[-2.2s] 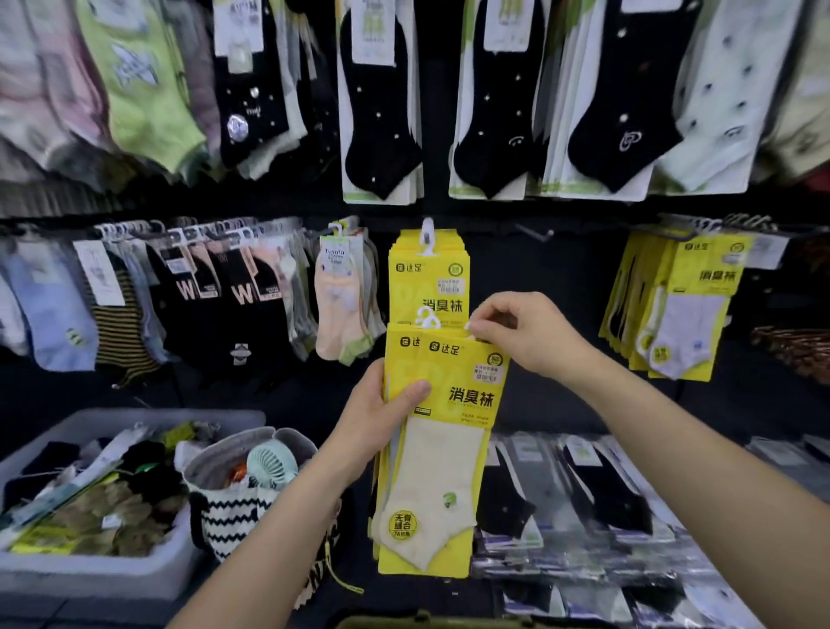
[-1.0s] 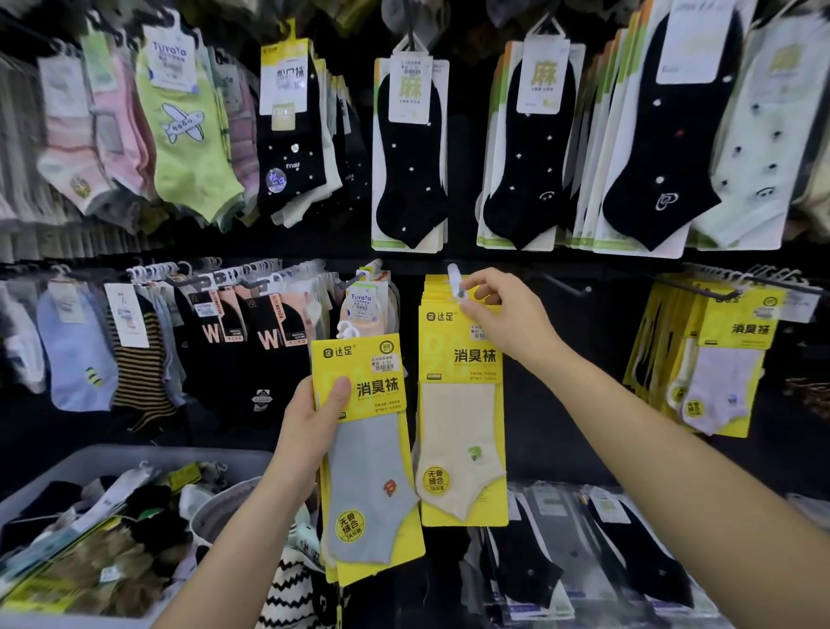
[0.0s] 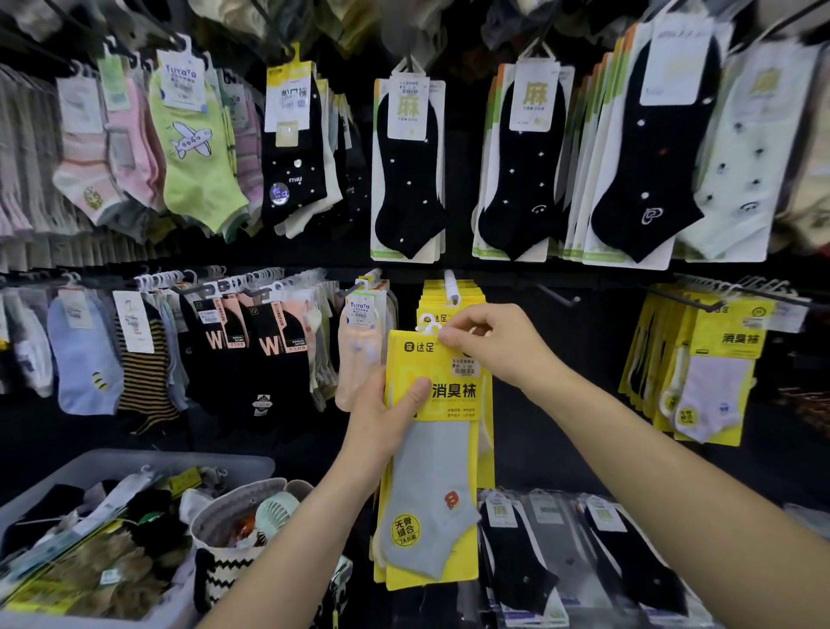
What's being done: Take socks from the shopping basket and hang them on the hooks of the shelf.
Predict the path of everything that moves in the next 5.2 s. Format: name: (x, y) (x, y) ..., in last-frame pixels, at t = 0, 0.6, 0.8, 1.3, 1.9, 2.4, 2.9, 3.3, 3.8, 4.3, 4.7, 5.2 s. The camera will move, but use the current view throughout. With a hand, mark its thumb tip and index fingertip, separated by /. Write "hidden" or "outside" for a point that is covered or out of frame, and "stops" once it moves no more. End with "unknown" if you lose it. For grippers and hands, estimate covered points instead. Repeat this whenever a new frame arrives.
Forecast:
grey socks on yellow card: (432, 454) (441, 455) (446, 446) (455, 407) (456, 402) (477, 449) (477, 449) hidden hidden hidden hidden hidden
cream socks on yellow card: hidden (385, 474) (389, 465) (355, 456) (377, 442) (427, 450) (440, 411) (448, 402) (475, 424) hidden hidden hidden
lilac socks on yellow card: hidden hidden hidden hidden hidden hidden (379, 472) (352, 451) (416, 454) (456, 458) (456, 438) (451, 413)
black socks with duck motif on yellow card: hidden hidden hidden hidden hidden hidden hidden hidden hidden hidden (404, 408) (350, 436)
left hand: (429, 381)/(427, 368) (405, 379)/(418, 368) (380, 384)/(387, 380) (320, 378)/(324, 379) (341, 361)/(344, 360) (400, 366)/(405, 360) (371, 374)/(381, 371) (322, 372)/(330, 373) (412, 366)/(411, 357) (453, 370)/(446, 361) (405, 358)/(422, 359) (326, 361)/(341, 365)
right hand: (438, 329)/(441, 336) (467, 322)/(468, 333) (481, 322)/(478, 329) (463, 306)/(459, 313) (459, 297)/(458, 306) (445, 329)/(444, 337) (467, 284)/(465, 295) (453, 293)/(451, 298) (444, 318)/(445, 325) (475, 316)/(476, 323) (481, 304)/(477, 314) (463, 293)/(456, 304)

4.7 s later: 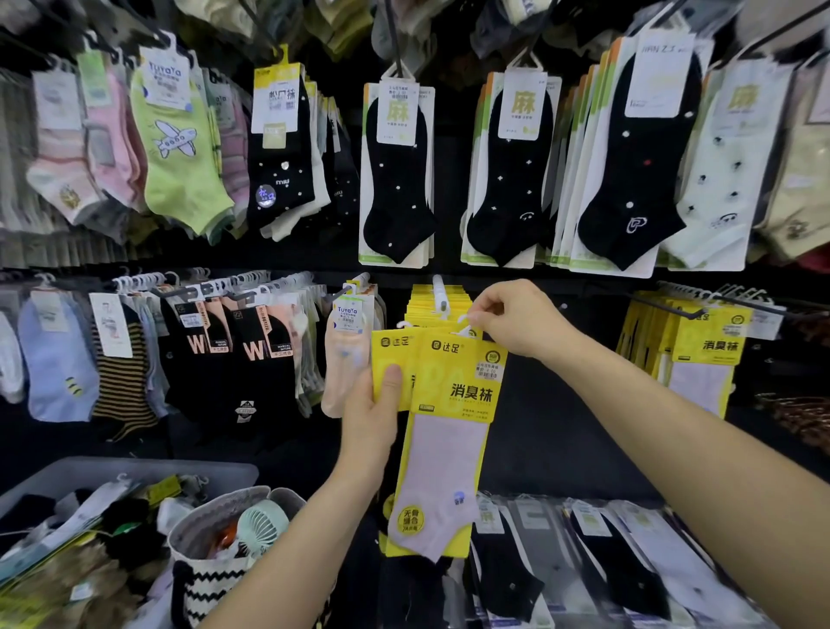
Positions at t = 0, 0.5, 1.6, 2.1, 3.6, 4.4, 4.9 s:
lilac socks on yellow card: (444, 445) (439, 419) hidden hidden hidden hidden hidden
black socks with duck motif on yellow card: (392, 415) (335, 444) (438, 417) stops
left hand: (394, 364)/(410, 365) (313, 367)/(328, 371) (416, 353)/(410, 348) (427, 329)/(418, 313) (405, 478)/(389, 460) (396, 332)/(436, 343) (390, 375)/(426, 374)
right hand: (469, 310)/(466, 320) (451, 298)/(445, 310) (442, 295)/(439, 303) (462, 339)/(456, 326) (460, 494)/(486, 448) (493, 330)/(470, 344) (492, 391)/(472, 392)

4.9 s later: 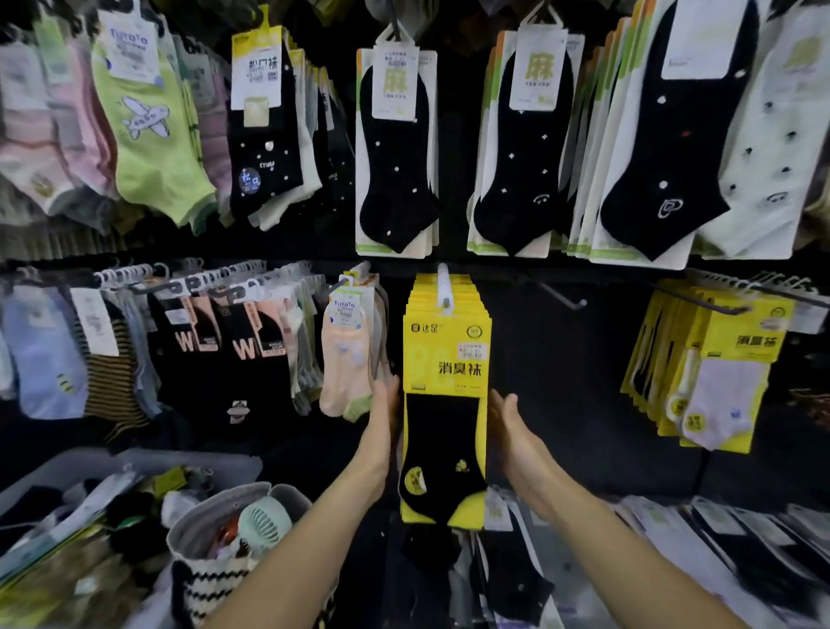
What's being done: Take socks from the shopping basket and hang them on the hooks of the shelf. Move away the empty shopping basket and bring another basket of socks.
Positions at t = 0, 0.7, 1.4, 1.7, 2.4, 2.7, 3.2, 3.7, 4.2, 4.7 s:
left hand: (389, 375)/(428, 372) outside outside outside outside outside outside outside outside outside
right hand: (500, 391)/(479, 389) outside outside outside outside outside outside outside outside outside

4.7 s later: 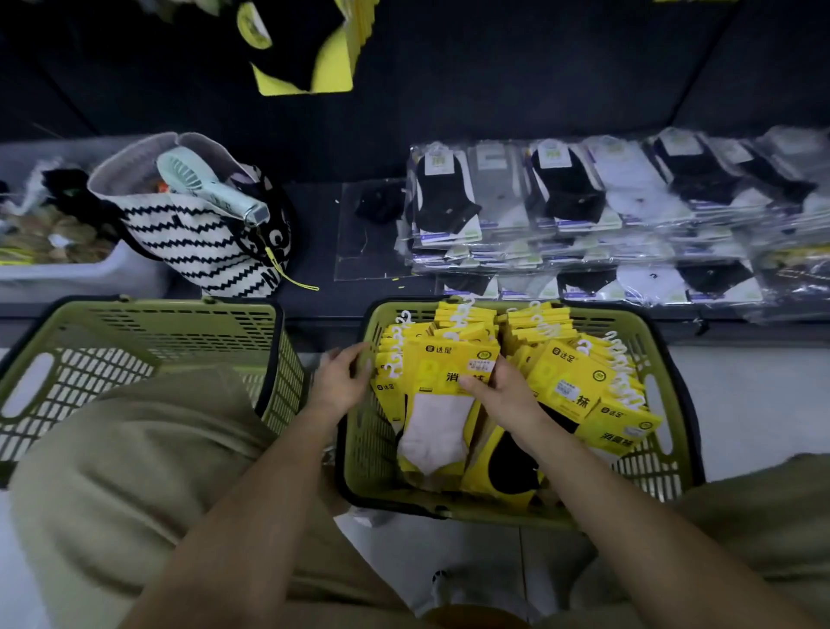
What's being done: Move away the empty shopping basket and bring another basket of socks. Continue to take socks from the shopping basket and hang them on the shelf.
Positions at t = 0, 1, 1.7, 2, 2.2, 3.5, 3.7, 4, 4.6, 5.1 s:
pale pink socks on yellow card: (441, 409) (441, 247) outside outside outside outside hidden hidden hidden hidden
cream socks on yellow card: hidden (387, 252) outside outside outside outside outside outside outside outside
left hand: (369, 363)/(364, 340) (421, 180)/(402, 166) outside outside outside outside outside outside outside outside
right hand: (459, 374)/(459, 355) (457, 166)/(464, 160) outside outside outside outside outside outside outside outside

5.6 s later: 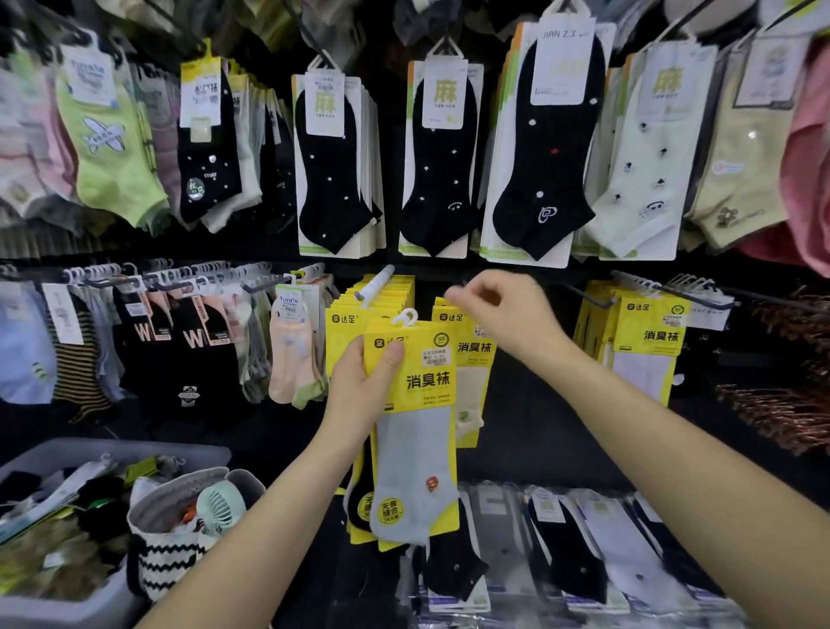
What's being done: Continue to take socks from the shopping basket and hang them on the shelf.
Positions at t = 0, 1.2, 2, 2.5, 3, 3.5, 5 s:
grey socks on yellow card: (415, 434) (449, 409) (468, 387) hidden hidden hidden hidden
plain black socks on yellow card: (361, 486) (389, 428) (393, 422) (460, 429) (466, 414) (461, 410) (464, 374)
grey socks on yellow card: hidden hidden hidden hidden (399, 418) (381, 420) (386, 610)
left hand: (397, 338)/(399, 336) (388, 334)/(399, 329) (381, 329)/(387, 329) (455, 340)/(455, 338) (381, 337)/(386, 339) (366, 338)/(373, 336) (457, 361)/(446, 337)
right hand: (443, 293)/(459, 307) (484, 283)/(480, 296) (482, 278)/(478, 287) (485, 328)/(503, 329) (491, 306)/(488, 312) (475, 306)/(474, 313) (467, 291)/(471, 298)

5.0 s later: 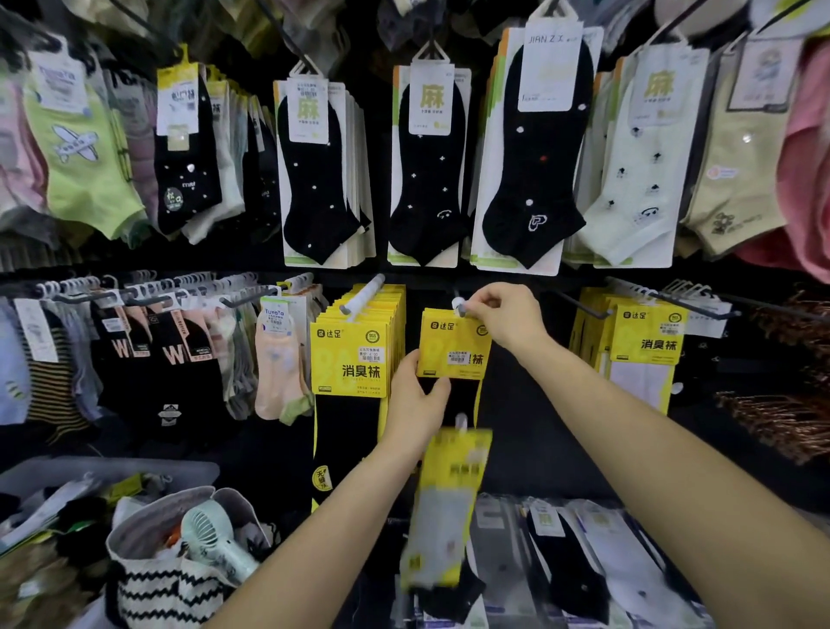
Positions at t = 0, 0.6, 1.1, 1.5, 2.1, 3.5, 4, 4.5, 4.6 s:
grey socks on yellow card: (444, 508) (444, 508) (444, 508) (386, 580) (376, 551) (460, 591) (474, 452) (461, 395) (459, 396)
left hand: (449, 375)/(437, 350) (409, 564)/(404, 552) outside outside outside/(342, 616) (443, 503)/(452, 496) (456, 383)/(465, 380) (451, 354)/(454, 333) (454, 351)/(452, 325)
right hand: (458, 301)/(463, 309) (487, 527)/(498, 544) outside outside outside (482, 478)/(482, 484) (484, 340)/(484, 350) (469, 304)/(463, 316) (468, 302)/(463, 315)

